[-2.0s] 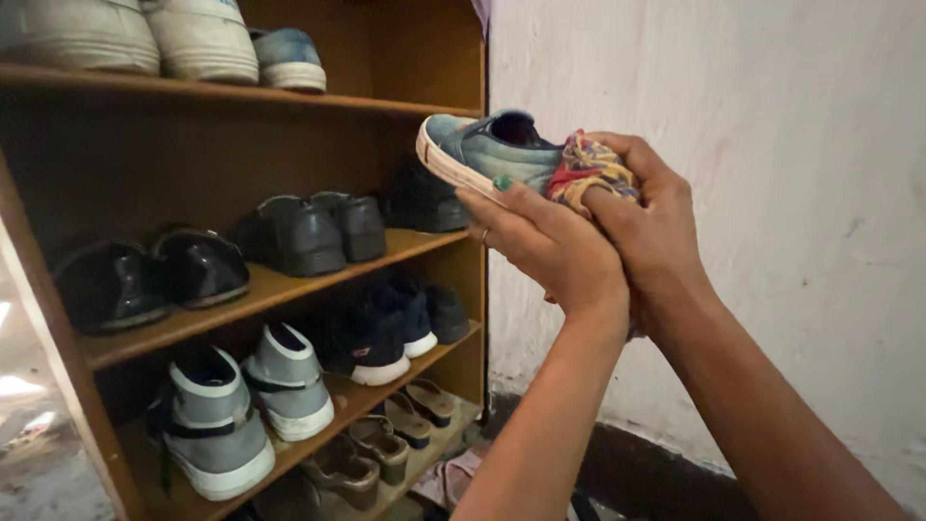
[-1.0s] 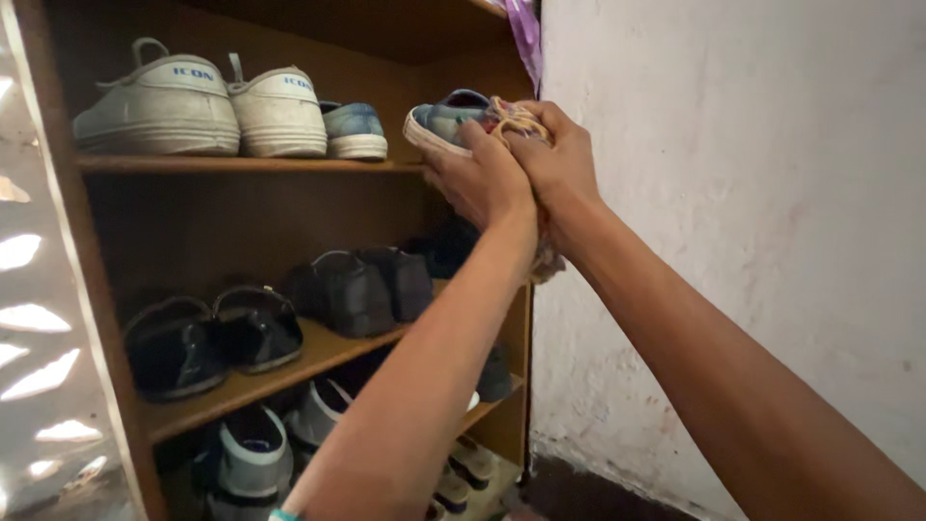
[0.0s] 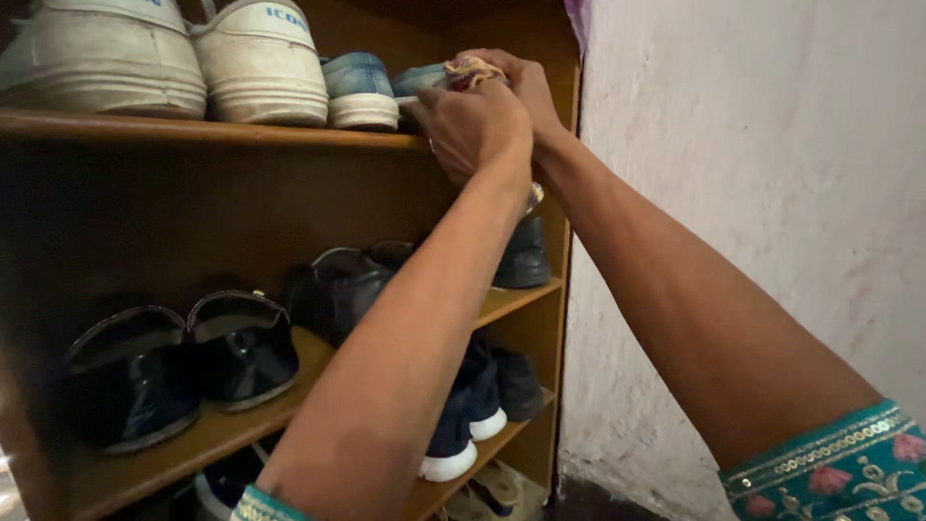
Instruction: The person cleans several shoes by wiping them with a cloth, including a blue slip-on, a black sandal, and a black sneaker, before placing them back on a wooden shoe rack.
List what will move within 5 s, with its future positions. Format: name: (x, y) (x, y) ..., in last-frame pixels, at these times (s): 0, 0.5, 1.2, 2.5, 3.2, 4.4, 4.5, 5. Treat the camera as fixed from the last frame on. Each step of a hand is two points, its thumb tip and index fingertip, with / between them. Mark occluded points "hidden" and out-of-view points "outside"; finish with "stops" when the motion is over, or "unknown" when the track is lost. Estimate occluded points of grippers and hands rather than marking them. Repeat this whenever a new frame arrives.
red and yellow patterned cloth: (472, 72) (464, 69) (542, 256) (854, 371) outside outside outside outside
left hand: (478, 82)/(433, 93) (482, 80)/(455, 89) (485, 105)/(480, 122) (814, 373)/(807, 365) outside outside outside outside
right hand: (475, 80)/(464, 69) (468, 85)/(449, 76) (488, 144)/(496, 137) (818, 405)/(832, 350) outside outside outside outside

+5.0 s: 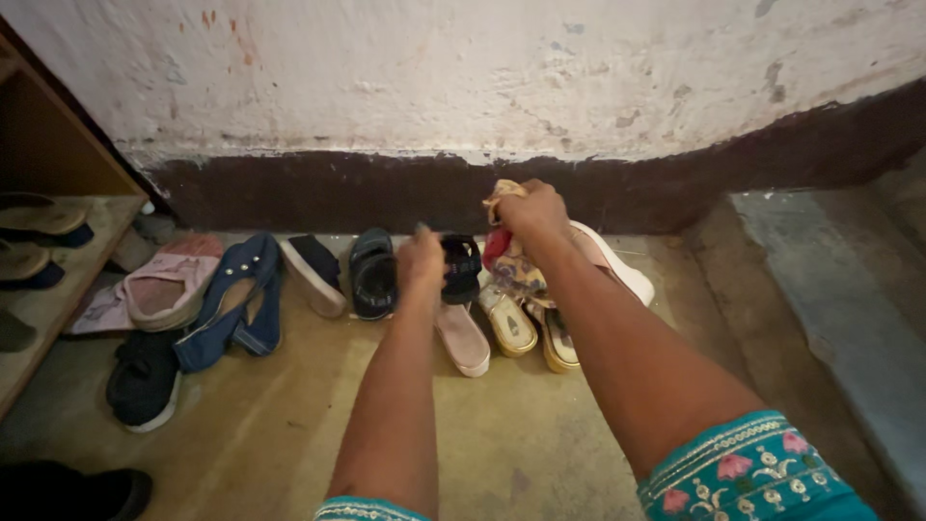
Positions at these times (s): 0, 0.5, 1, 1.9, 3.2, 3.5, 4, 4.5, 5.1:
red and yellow patterned cloth: (509, 253) (495, 285) (509, 304) (516, 260) (497, 305) (499, 303) (480, 263) (467, 245) (450, 250)
black strap sandal: (457, 268) (457, 268) (445, 252) (440, 262) (440, 228) (423, 230) (379, 222) (426, 288) (386, 247)
left hand: (422, 224)/(439, 240) (445, 242)/(441, 257) (458, 247)/(451, 259) (455, 277)/(443, 280) (434, 255)/(447, 265) (439, 261)/(448, 268) (407, 221)/(416, 249) (420, 238)/(420, 257) (356, 231)/(381, 236)
right hand: (506, 204)/(519, 192) (463, 245)/(465, 246) (478, 278)/(467, 267) (506, 218)/(511, 215) (479, 286)/(454, 277) (473, 280)/(463, 273) (463, 224)/(463, 208) (462, 200)/(464, 184) (447, 209)/(442, 215)

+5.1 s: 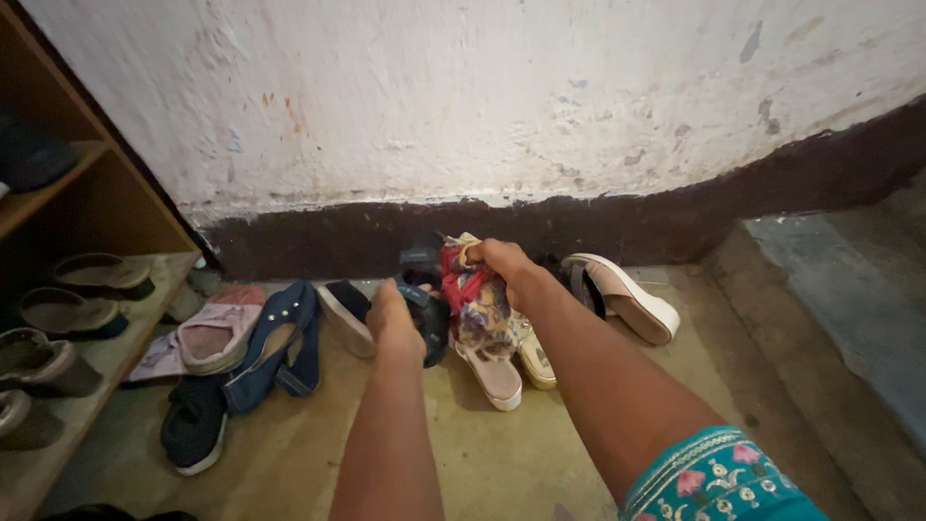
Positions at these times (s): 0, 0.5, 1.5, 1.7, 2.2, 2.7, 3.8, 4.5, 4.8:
red and yellow patterned cloth: (473, 292) (463, 267) (466, 273) (462, 267) (443, 275) (435, 276) (394, 214) (410, 310) (407, 318)
black strap sandal: (424, 292) (409, 267) (415, 309) (412, 305) (392, 269) (387, 268) (320, 229) (321, 224) (340, 204)
left hand: (386, 279)/(408, 282) (385, 253)/(408, 267) (422, 297)/(411, 294) (412, 278)/(403, 274) (369, 251)/(379, 260) (374, 270)/(379, 270) (361, 240)/(347, 251) (313, 239)/(335, 266) (325, 208)/(370, 233)
right hand: (469, 255)/(464, 260) (480, 226)/(470, 225) (467, 232)/(466, 231) (462, 223)/(462, 222) (438, 232)/(439, 222) (421, 242)/(435, 228) (409, 183)/(396, 172) (396, 216)/(398, 228) (363, 244)/(359, 237)

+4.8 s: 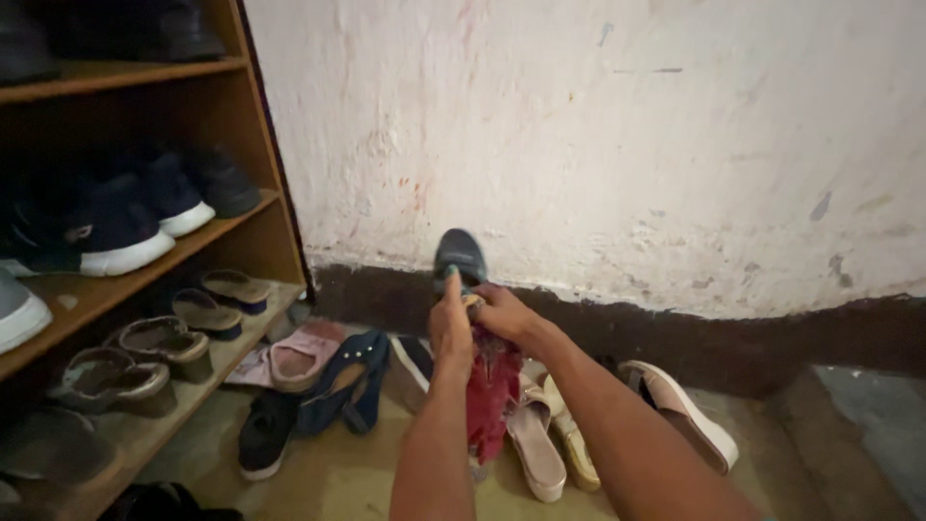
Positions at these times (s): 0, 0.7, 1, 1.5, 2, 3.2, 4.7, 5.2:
red and yellow patterned cloth: (492, 379) (521, 385) (521, 375) (523, 350) (532, 336) (499, 358) (491, 351) (489, 352)
black strap sandal: (460, 272) (457, 328) (459, 310) (459, 284) (459, 267) (466, 285) (443, 257) (436, 245)
left hand: (450, 273)/(475, 300) (407, 285)/(435, 292) (413, 268)/(452, 261) (407, 249)/(460, 260) (410, 242)/(447, 251) (438, 245)/(474, 261) (406, 196)/(449, 223) (390, 176)/(449, 204)
right hand: (470, 307)/(464, 302) (504, 311)/(485, 312) (517, 284)/(497, 300) (575, 260)/(562, 263) (571, 244)/(573, 244) (489, 277)/(476, 258) (453, 238)/(434, 238) (465, 237)/(432, 225)

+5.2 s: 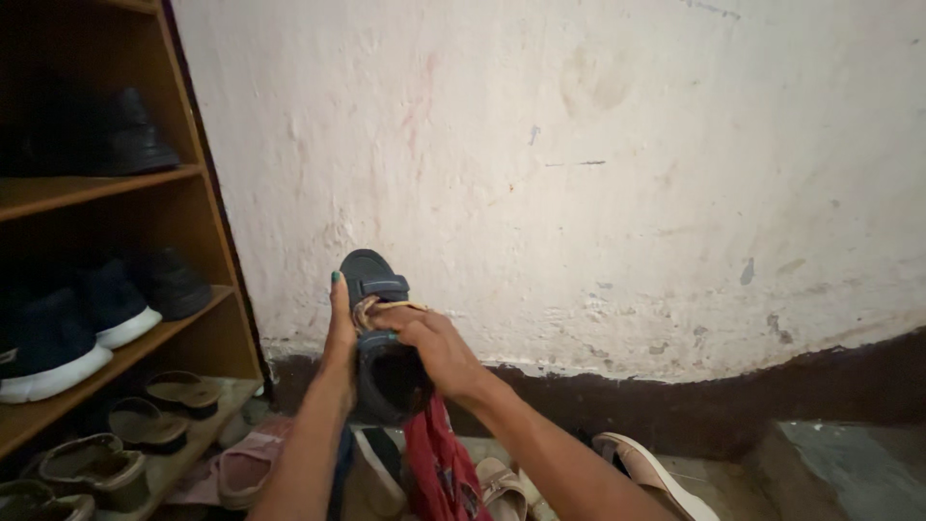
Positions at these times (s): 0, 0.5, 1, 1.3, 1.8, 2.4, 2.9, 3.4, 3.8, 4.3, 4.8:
red and yellow patterned cloth: (437, 449) (441, 436) (438, 433) (464, 341) (465, 263) (476, 424) (466, 425) (473, 441) (466, 460) (477, 444) (468, 460)
black strap sandal: (382, 339) (394, 321) (406, 325) (408, 319) (434, 338) (449, 332) (449, 347) (453, 333) (453, 346) (448, 341) (449, 352)
left hand: (334, 275)/(394, 296) (353, 273)/(402, 292) (352, 266)/(413, 283) (347, 255)/(424, 276) (391, 265)/(434, 286) (404, 271)/(440, 304) (405, 277)/(443, 306) (404, 273)/(447, 302) (405, 285)/(439, 323) (395, 289)/(442, 304) (404, 296)/(437, 317)
right hand: (407, 331)/(376, 320) (404, 304)/(391, 308) (440, 314)/(418, 315) (513, 267)/(501, 260) (415, 264)/(420, 265) (472, 245)/(474, 244) (437, 271)/(432, 262) (462, 238)/(472, 231) (437, 270)/(435, 258) (448, 254)/(454, 241) (452, 274)/(450, 263)

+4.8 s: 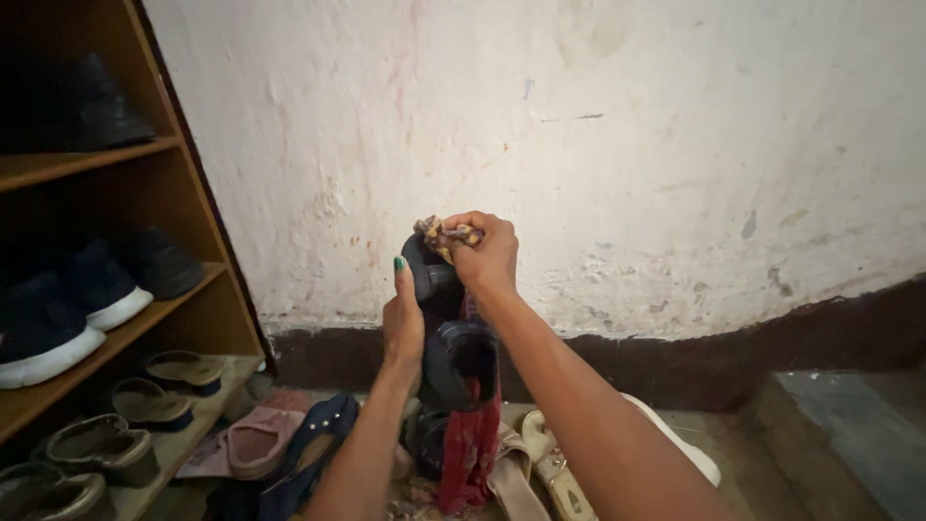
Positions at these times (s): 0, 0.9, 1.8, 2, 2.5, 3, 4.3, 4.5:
red and yellow patterned cloth: (472, 427) (472, 427) (469, 396) (470, 407) (494, 400) (474, 371) (459, 401) (472, 395)
black strap sandal: (449, 321) (447, 327) (415, 321) (415, 324) (430, 315) (383, 294) (352, 295) (365, 289)
left hand: (399, 266)/(435, 286) (394, 268)/(431, 295) (347, 268)/(414, 272) (354, 262)/(422, 285) (354, 273)/(404, 282) (300, 301)/(351, 266) (304, 299)/(352, 276) (311, 289)/(356, 263)
right hand: (448, 242)/(446, 230) (472, 234)/(466, 222) (426, 293)/(418, 288) (413, 294)/(401, 291) (466, 275)/(478, 274) (467, 278)/(454, 274) (428, 336)/(401, 336) (443, 313)/(425, 324)

